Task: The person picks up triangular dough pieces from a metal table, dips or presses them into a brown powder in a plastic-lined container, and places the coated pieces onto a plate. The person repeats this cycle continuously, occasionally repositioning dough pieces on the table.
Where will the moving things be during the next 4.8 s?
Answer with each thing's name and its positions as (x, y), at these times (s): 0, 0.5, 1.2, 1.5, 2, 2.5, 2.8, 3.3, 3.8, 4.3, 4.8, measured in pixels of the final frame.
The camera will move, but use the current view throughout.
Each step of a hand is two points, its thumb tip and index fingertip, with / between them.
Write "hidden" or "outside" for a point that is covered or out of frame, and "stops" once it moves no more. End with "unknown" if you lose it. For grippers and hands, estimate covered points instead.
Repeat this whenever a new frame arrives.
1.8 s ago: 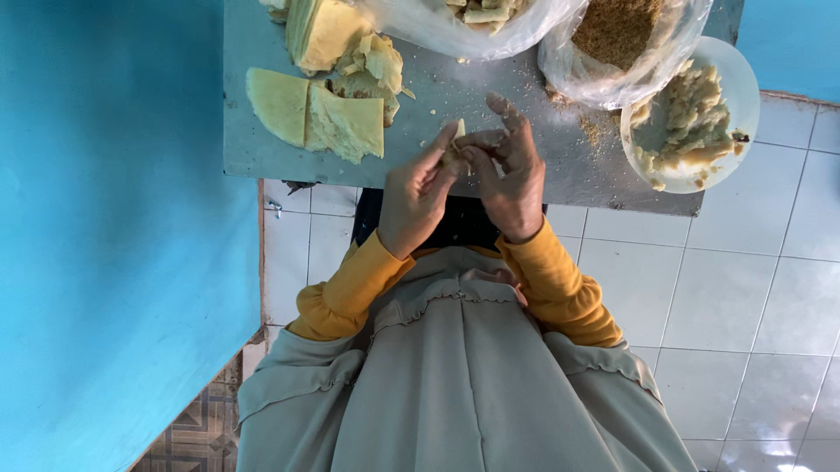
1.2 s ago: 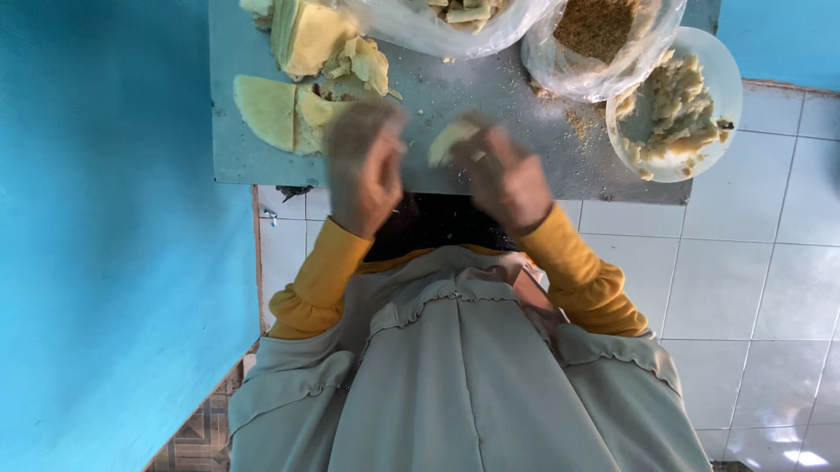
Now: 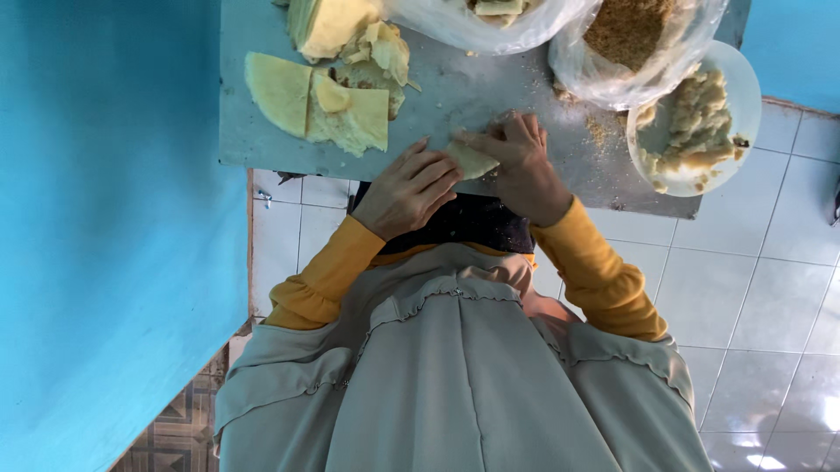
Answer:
triangular dough wrapper: (470, 160) (465, 151) (466, 159) (466, 158) (455, 160) (464, 154) (464, 152) (464, 144) stops
left hand: (451, 195)/(458, 173) (449, 186)/(445, 174) (435, 167)/(433, 156) (433, 173)/(437, 161) (425, 169)/(435, 161) (434, 179)/(448, 163) (450, 190)/(458, 163) (447, 163)/(451, 154) (449, 167)/(453, 151) (449, 161)/(453, 146) (451, 175)/(449, 142)
right hand: (492, 160)/(461, 135) (483, 189)/(464, 168) (592, 31)/(599, 3) (620, 10)/outside (452, 163)/(456, 153) (492, 158)/(492, 130) (496, 163)/(492, 127) (470, 156)/(465, 112) (478, 155)/(477, 117) (476, 156)/(475, 112) (476, 167)/(472, 137)

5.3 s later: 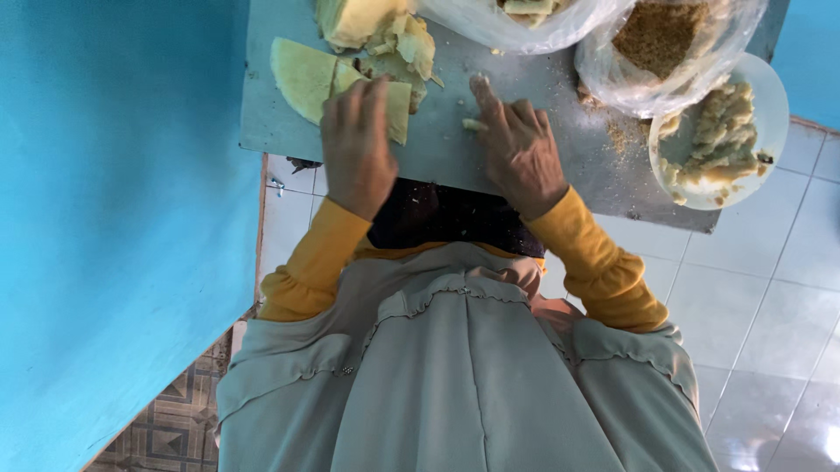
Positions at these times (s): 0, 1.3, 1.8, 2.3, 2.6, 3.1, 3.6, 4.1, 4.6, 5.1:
triangular dough wrapper: hidden (392, 96) (471, 110) (487, 128) (489, 137) (569, 126) (485, 160) (486, 169) (486, 169) (479, 171)
torn dough sheet: hidden hidden hidden hidden hidden (416, 121) (388, 101) stops
left hand: (381, 125)/(378, 80) (369, 111)/(365, 82) (460, 130)/(461, 117) (486, 163)/(482, 134) (480, 160)/(475, 138) (397, 119)/(396, 105) (470, 197)/(466, 176) (466, 195)/(461, 180) (466, 195)/(463, 180) (459, 192)/(464, 182)
right hand: (486, 130)/(487, 75) (409, 96)/(428, 53) (474, 152)/(505, 94) (494, 144)/(521, 108) (494, 154)/(521, 120) (585, 135)/(625, 103) (518, 203)/(524, 136) (559, 208)/(551, 133) (551, 211)/(570, 132) (476, 147)/(542, 78)

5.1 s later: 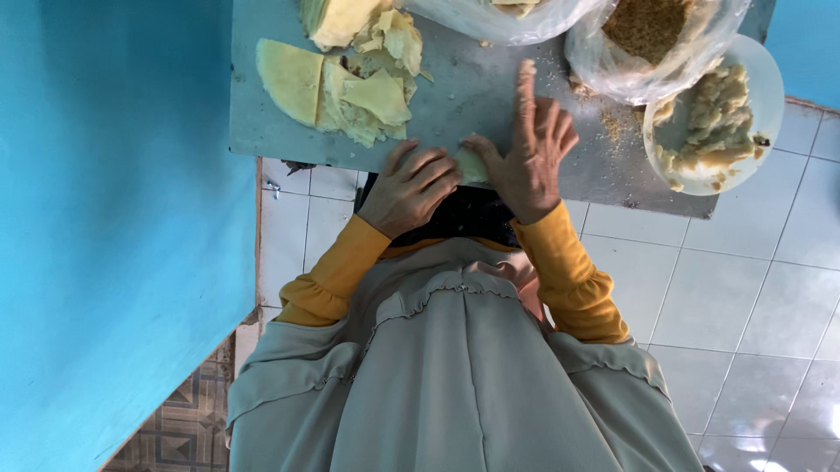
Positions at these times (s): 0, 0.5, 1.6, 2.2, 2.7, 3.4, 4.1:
left hand: (452, 188)/(457, 177) (453, 186)/(458, 176) (450, 192)/(457, 177) (446, 185)/(453, 175) (448, 186)/(454, 175) (461, 184)/(467, 169) (461, 177)/(466, 158)
right hand: (467, 142)/(531, 68) (502, 166)/(462, 144) (615, 12)/outside (476, 168)/(480, 150) (501, 170)/(505, 146) (495, 178)/(491, 143) (483, 171)/(479, 147)

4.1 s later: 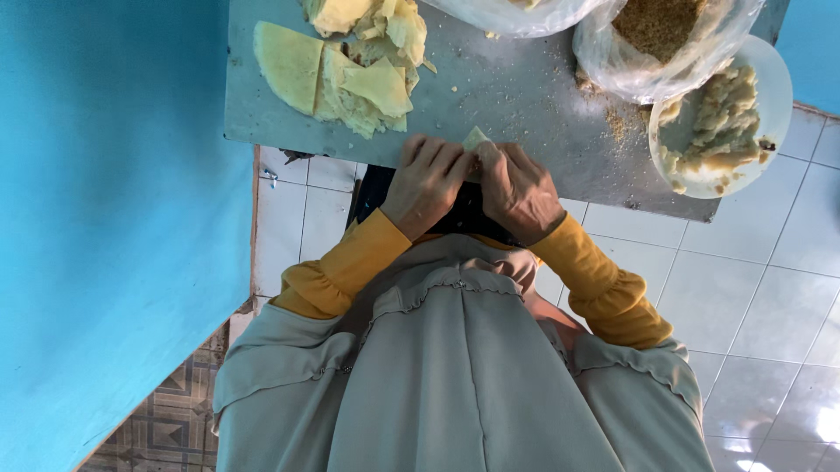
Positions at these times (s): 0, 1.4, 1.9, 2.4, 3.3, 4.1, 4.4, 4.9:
triangular dough wrapper: (475, 146) (476, 143) (471, 106) hidden hidden hidden hidden hidden
triangular dough wrapper: hidden hidden hidden (409, 75) (517, 114) (482, 154) stops
torn dough sheet: (378, 85) (378, 85) (378, 85) (387, 76) outside outside stops
left hand: (463, 172)/(469, 153) (476, 171)/(471, 132) (389, 139)/(382, 118) (384, 129)/(380, 120) (382, 50)/outside (458, 185)/(460, 172) stops
right hand: (485, 166)/(483, 142) (488, 174)/(491, 127) (496, 99)/(492, 48) (429, 74)/(437, 17) (538, 129)/(541, 105) (711, 139)/(686, 120) (640, 141)/(656, 106) (505, 153)/(494, 112)

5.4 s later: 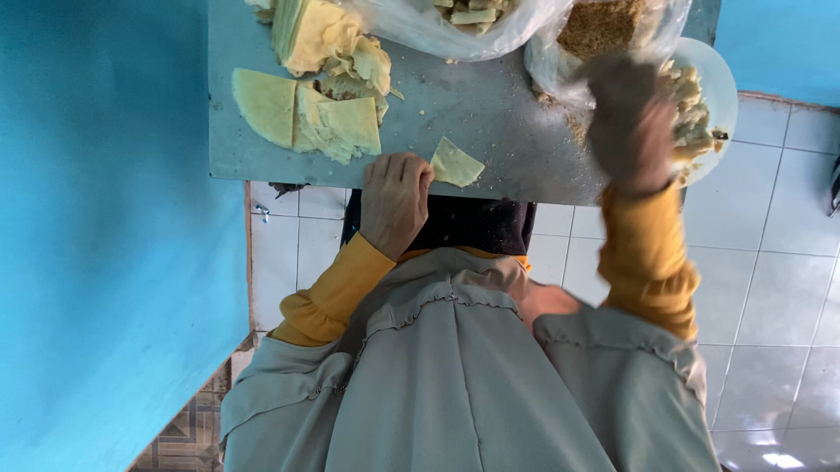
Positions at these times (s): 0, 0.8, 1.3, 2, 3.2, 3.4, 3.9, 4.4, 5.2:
left hand: (430, 175)/(424, 173) (417, 177)/(425, 166) (413, 177)/(424, 168) (434, 191)/(444, 169) (434, 183)/(441, 168) (437, 172)/(439, 164) (445, 182)/(445, 162) (438, 173)/(442, 157) (436, 180)/(439, 154)
right hand: (617, 87)/(576, 86) (611, 23)/(618, 6) (450, 175)/(446, 166) (483, 163)/(476, 140) (465, 180)/(460, 157) (456, 165)/(446, 133) (467, 170)/(454, 145) (462, 155)/(452, 120) (462, 156)/(458, 128)

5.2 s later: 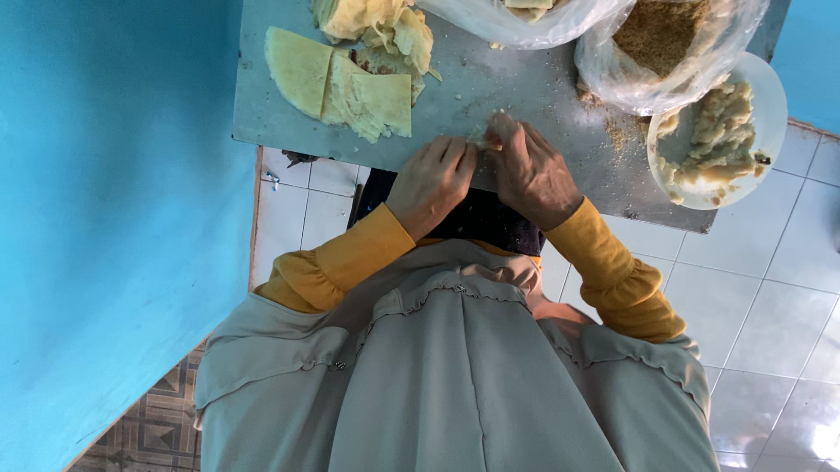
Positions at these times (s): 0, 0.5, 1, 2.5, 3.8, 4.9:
triangular dough wrapper: (483, 142) (478, 122) hidden hidden hidden hidden
layered triangular dough wrappers: (385, 102) (385, 102) (387, 100) (396, 90) (487, 151) (474, 157)
left hand: (462, 171)/(469, 145) (466, 136)/(448, 83) (380, 104)/(378, 85) (391, 86)/(386, 69) (471, 160)/(481, 129) (450, 144)/(456, 150)
right hand: (494, 149)/(495, 120) (514, 145)/(499, 95) (582, 8)/outside (443, 106)/(442, 65) (509, 153)/(534, 113) (524, 158)/(534, 124)

